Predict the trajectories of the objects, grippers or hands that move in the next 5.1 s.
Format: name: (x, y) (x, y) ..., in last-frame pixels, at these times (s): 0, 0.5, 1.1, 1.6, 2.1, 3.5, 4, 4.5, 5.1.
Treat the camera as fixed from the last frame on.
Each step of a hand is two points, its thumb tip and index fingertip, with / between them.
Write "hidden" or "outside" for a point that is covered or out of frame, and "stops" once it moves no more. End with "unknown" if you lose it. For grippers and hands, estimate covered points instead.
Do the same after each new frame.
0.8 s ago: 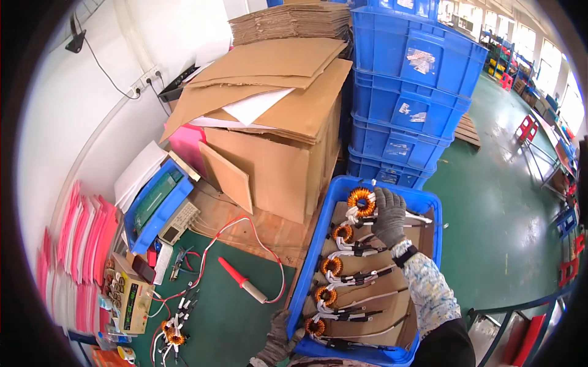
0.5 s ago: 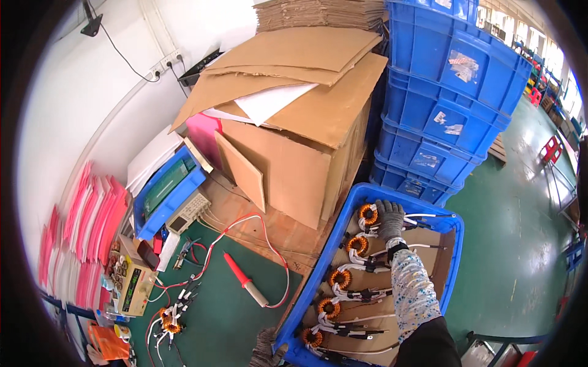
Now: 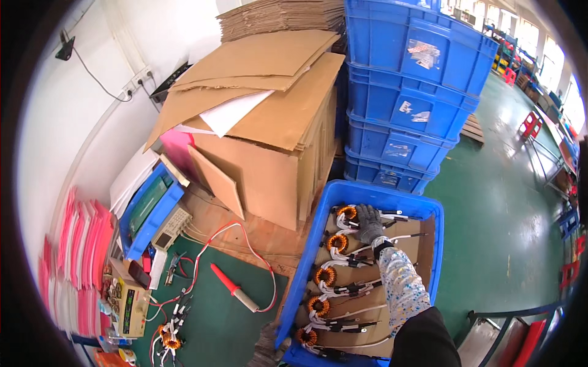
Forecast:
copper toroidal coil with white leads: (171, 340) (171, 340) (176, 341) (154, 357) outside (375, 351) hidden hidden hidden
copper toroidal coil with white leads: (164, 331) (164, 331) (164, 331) (164, 331) (164, 331) (164, 331) (164, 331) (169, 336) (177, 350)
left hand: (288, 340)/(274, 322) (230, 343)/(235, 335) (177, 347)/(184, 343) (167, 363)/(166, 345) outside (224, 358)/(228, 349) (179, 347)/(183, 342) (165, 339)/(181, 340) (182, 362)/(192, 352)
right hand: (353, 231)/(358, 203) (407, 240)/(409, 227) (190, 328)/(187, 325) unknown

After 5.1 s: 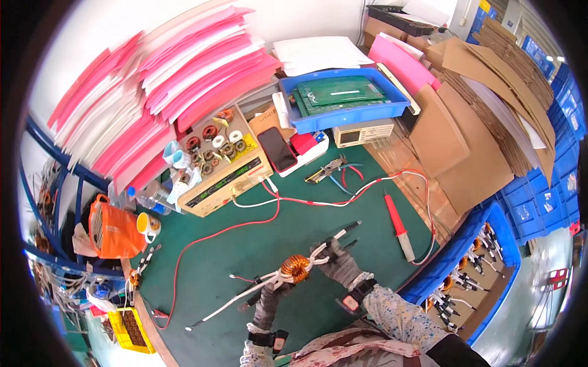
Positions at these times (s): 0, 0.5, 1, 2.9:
copper toroidal coil with white leads: (295, 269) (420, 318) (509, 316) (482, 316)
left hand: (268, 281)/(280, 271) (352, 333)/(343, 293) (450, 315)/(451, 296) (437, 280)/(441, 274)
right hand: (334, 242)/(323, 244) (434, 282)/(429, 272) (475, 309)/(482, 296) (410, 311)/(409, 304)

